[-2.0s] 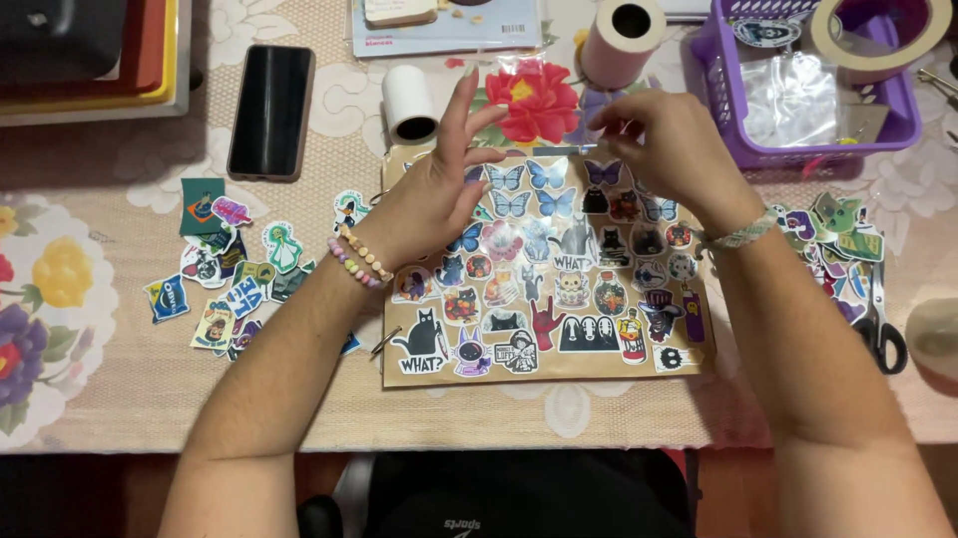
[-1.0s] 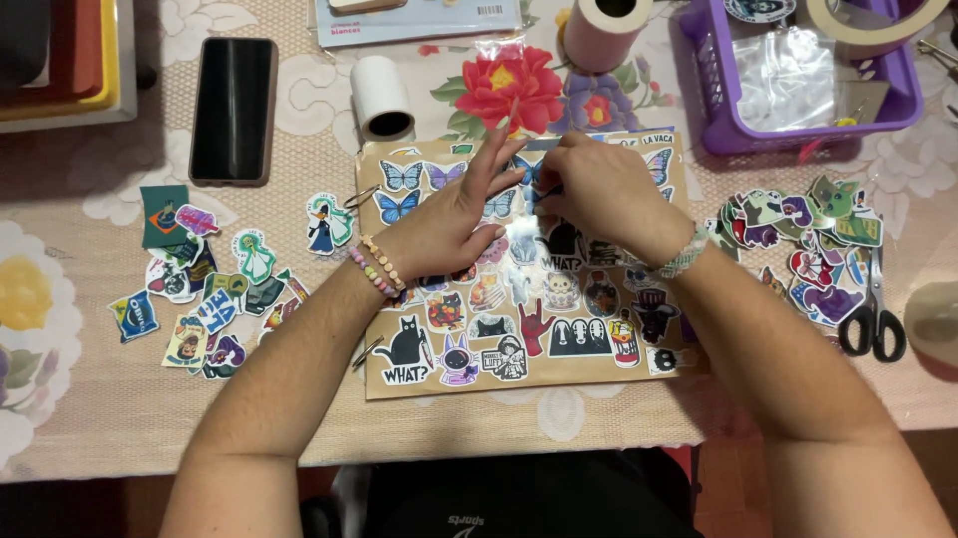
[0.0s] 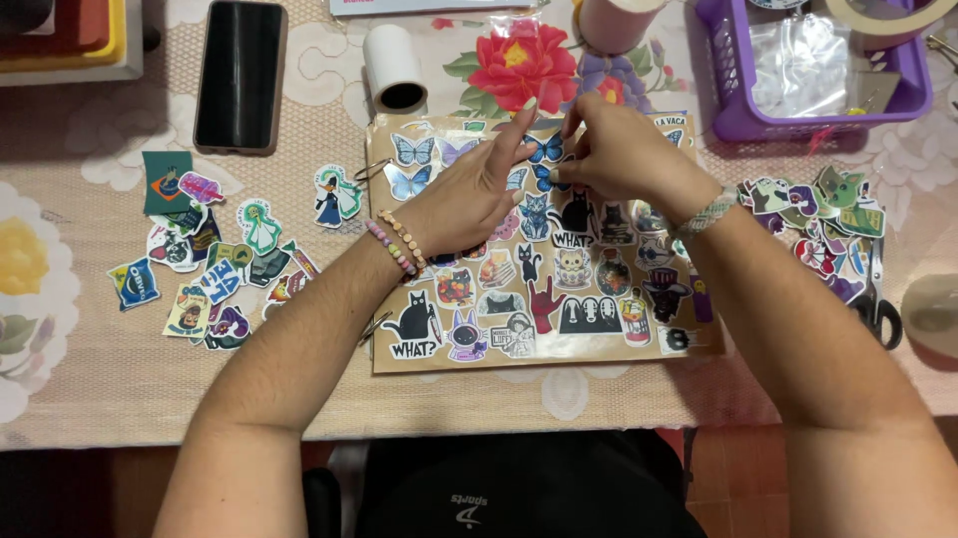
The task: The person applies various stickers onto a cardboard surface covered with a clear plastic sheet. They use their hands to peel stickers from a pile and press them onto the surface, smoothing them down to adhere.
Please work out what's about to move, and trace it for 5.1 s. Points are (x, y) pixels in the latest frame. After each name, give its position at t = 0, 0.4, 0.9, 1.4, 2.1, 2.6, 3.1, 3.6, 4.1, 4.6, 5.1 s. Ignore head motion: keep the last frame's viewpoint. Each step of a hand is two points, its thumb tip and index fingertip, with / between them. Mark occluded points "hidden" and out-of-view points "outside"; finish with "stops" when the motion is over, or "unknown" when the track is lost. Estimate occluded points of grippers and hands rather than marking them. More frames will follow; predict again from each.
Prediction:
small metal cutter blade: (555, 169) (546, 166) (534, 163) (534, 158) (564, 162) (549, 166) (563, 169) (557, 170) (554, 173) (726, 158) (646, 138)
left hand: (513, 194)/(528, 116) (545, 222)/(567, 106) (544, 221)/(524, 86) (540, 221)/(530, 97) (565, 208)/(578, 98) (575, 210)/(555, 77) (533, 226)/(507, 76) (533, 227)/(510, 79) (533, 228)/(510, 83) (531, 223)/(510, 81) (528, 215)/(503, 76)
right hand: (556, 175)/(572, 140) (578, 203)/(563, 160) (534, 175)/(534, 137) (536, 165)/(542, 138) (569, 166)/(576, 159) (548, 174)/(566, 136) (561, 176)/(565, 172) (553, 172)/(561, 171) (551, 182)/(576, 148) (729, 165)/(736, 159) (656, 149)/(653, 131)

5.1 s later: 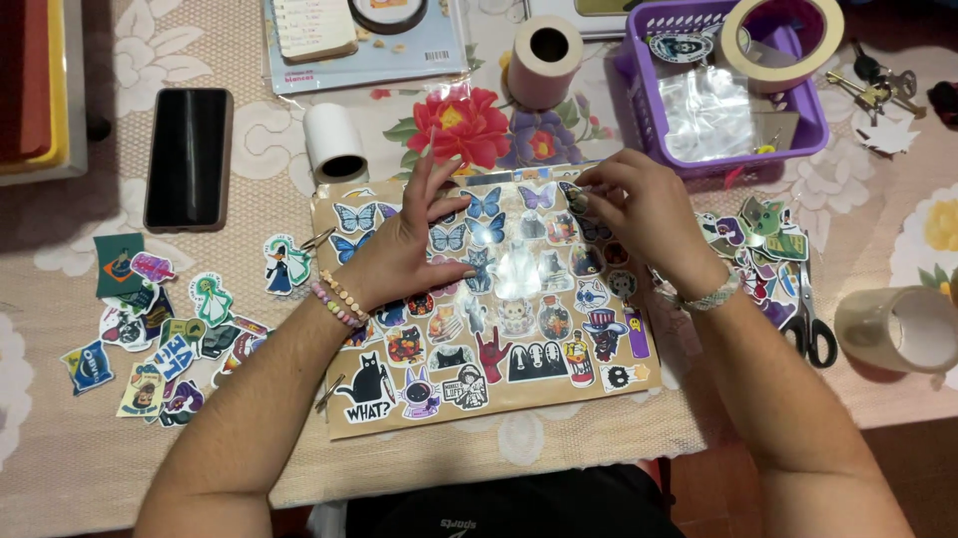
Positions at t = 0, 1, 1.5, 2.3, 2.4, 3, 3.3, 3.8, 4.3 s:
small metal cutter blade: (575, 191) (604, 194) (564, 196) (536, 191) (536, 189) (543, 187) (543, 186) (578, 172) hidden
left hand: (470, 270)/(428, 150) (469, 273)/(429, 152) (503, 276)/(497, 155) (532, 246)/(516, 144) (533, 247)/(515, 145) (532, 247)/(514, 143) (531, 247)/(514, 145) (530, 236)/(501, 134) (601, 267)/(625, 160)
right hand: (585, 201)/(580, 185) (606, 216)/(603, 179) (577, 209)/(562, 189) (544, 197)/(546, 184) (544, 197)/(546, 186) (550, 196)/(548, 188) (548, 191)/(546, 184) (576, 185)/(593, 172) (607, 248)/(609, 222)

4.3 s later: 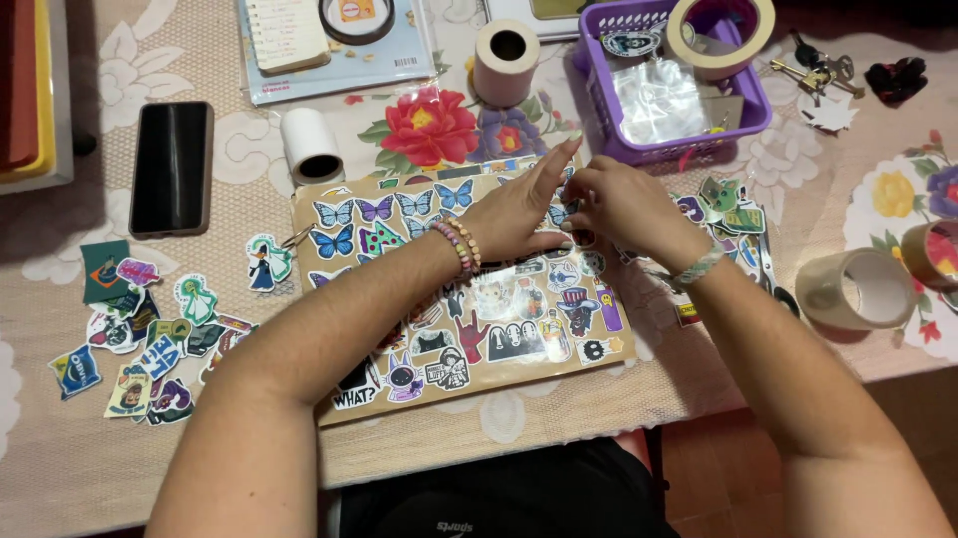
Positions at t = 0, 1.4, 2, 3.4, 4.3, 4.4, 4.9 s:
small metal cutter blade: hidden (570, 199) (537, 210) (540, 192) (521, 191) (507, 197) (502, 197)
left hand: (568, 244)/(577, 137) (564, 244)/(561, 137) (535, 240)/(518, 118) (532, 248)/(518, 138) (516, 240)/(482, 104) (501, 247)/(482, 116) (502, 249)/(479, 127)
right hand: (572, 226)/(573, 201) (568, 207)/(578, 204) (546, 221)/(540, 194) (541, 198)/(548, 197) (536, 193)/(525, 180) (519, 204)/(515, 192) (509, 204)/(512, 197)

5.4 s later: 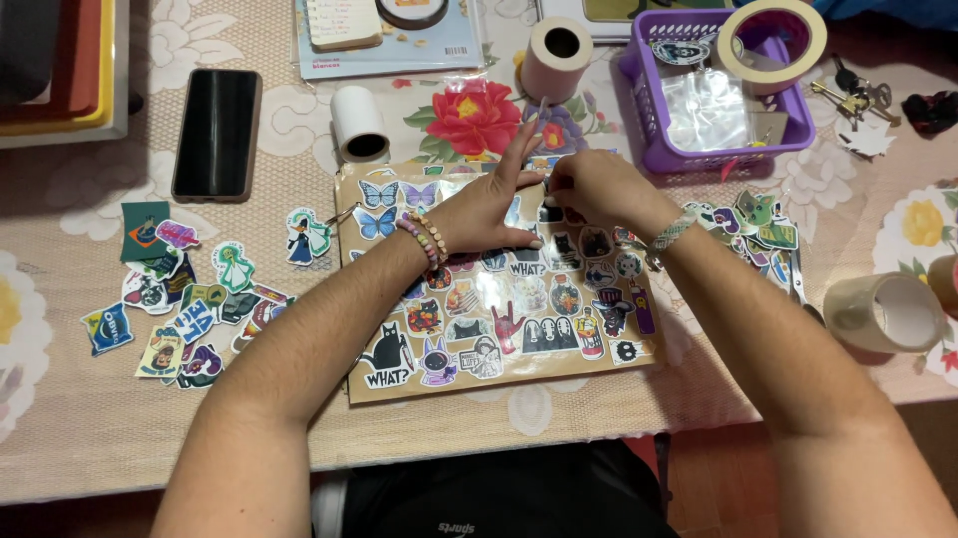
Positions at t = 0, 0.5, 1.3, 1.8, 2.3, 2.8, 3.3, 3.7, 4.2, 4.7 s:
small metal cutter blade: (548, 193) (555, 179) (381, 264) (376, 258) (372, 252) (367, 246) (367, 235) (374, 213) (424, 251) (418, 243)
left hand: (539, 244)/(534, 123) (493, 112)/(416, 17) (386, 302)/(308, 175) (378, 290)/(316, 174) (372, 289)/(316, 172) (381, 297)/(316, 177) (387, 300)/(314, 174) (386, 299)/(311, 177) (421, 282)/(385, 171) (422, 279)/(376, 162)
right hand: (554, 201)/(556, 195) (551, 187)/(572, 173) (393, 266)/(385, 246) (387, 261)/(388, 246) (385, 252)/(388, 247) (369, 250)/(378, 244) (375, 240)/(376, 235) (382, 220)/(387, 195) (430, 258)/(429, 233) (429, 245)/(436, 234)

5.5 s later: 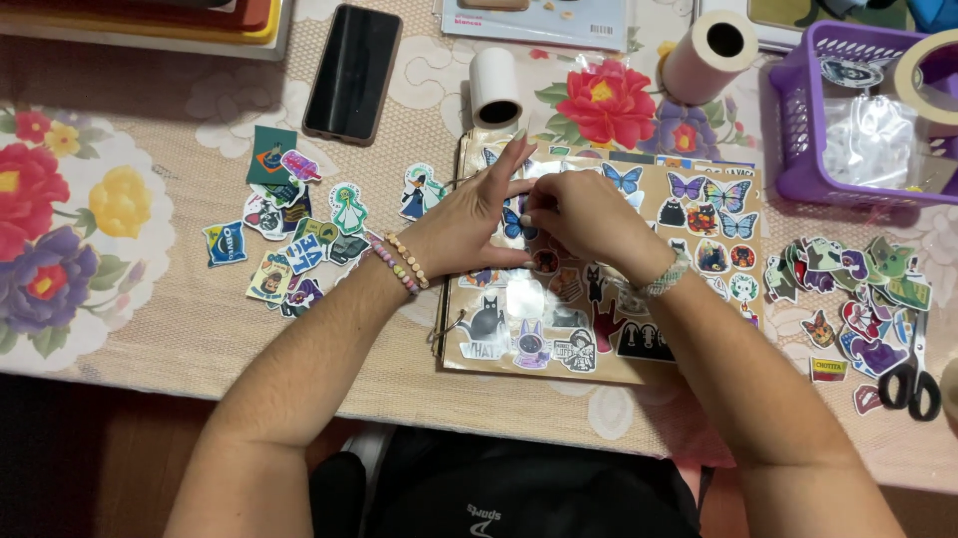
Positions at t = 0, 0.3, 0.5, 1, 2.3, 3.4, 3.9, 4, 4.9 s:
small metal cutter blade: (524, 211) (524, 211) (522, 209) (557, 195) (533, 194) (530, 189) (533, 186) (579, 130) hidden
left hand: (533, 258)/(526, 132) (528, 257)/(526, 130) (524, 254)/(527, 133) (518, 212)/(483, 104) (528, 226)/(533, 129) (534, 229)/(527, 124) (531, 229)/(532, 136) (532, 226)/(534, 144) (577, 232)/(593, 121)
right hand: (534, 216)/(537, 213) (532, 218)/(537, 216) (533, 218)/(541, 209) (565, 191)/(566, 186) (545, 197)/(545, 187) (534, 195)/(542, 186) (532, 200)/(554, 159) (577, 138)/(605, 129) (587, 211)/(594, 186)

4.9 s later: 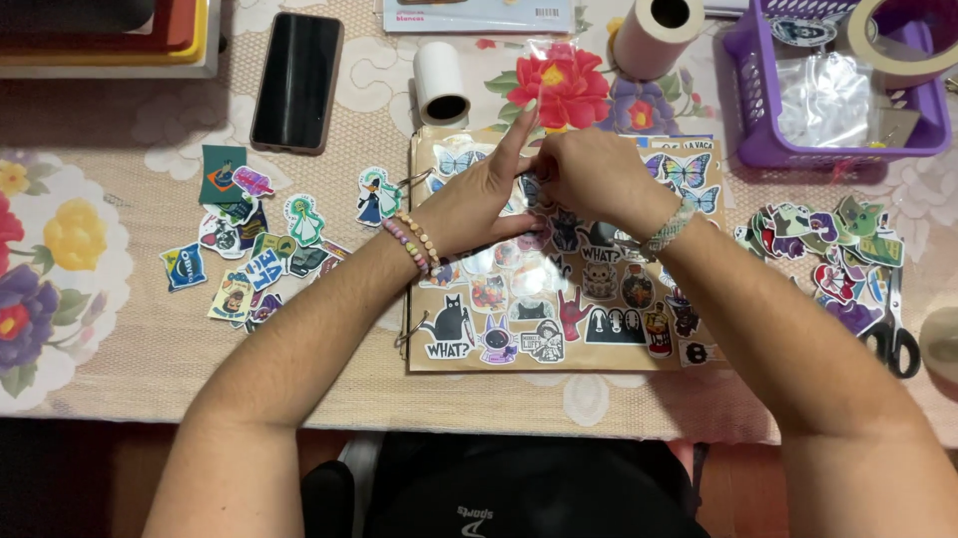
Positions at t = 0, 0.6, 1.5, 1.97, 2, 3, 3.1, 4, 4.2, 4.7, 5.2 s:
small metal cutter blade: hidden hidden hidden (612, 150) (610, 160) hidden hidden (561, 179) (561, 186) (618, 137) (591, 142)
left hand: (534, 220)/(533, 107) (534, 220)/(535, 106) (504, 241)/(478, 118) (524, 227)/(496, 109) (530, 228)/(508, 108) (572, 230)/(574, 112) (572, 231)/(574, 112) (570, 229)/(569, 105) (569, 228)/(570, 104) (556, 189)/(555, 91) (558, 187)/(573, 114)
right hand: (546, 198)/(552, 172) (553, 189)/(548, 181) (531, 181)/(541, 166) (604, 153)/(612, 154) (606, 167)/(610, 166) (591, 180)/(594, 183) (591, 179)/(589, 184) (572, 182)/(571, 184) (575, 184)/(571, 185) (629, 136)/(630, 132) (583, 157)/(580, 133)

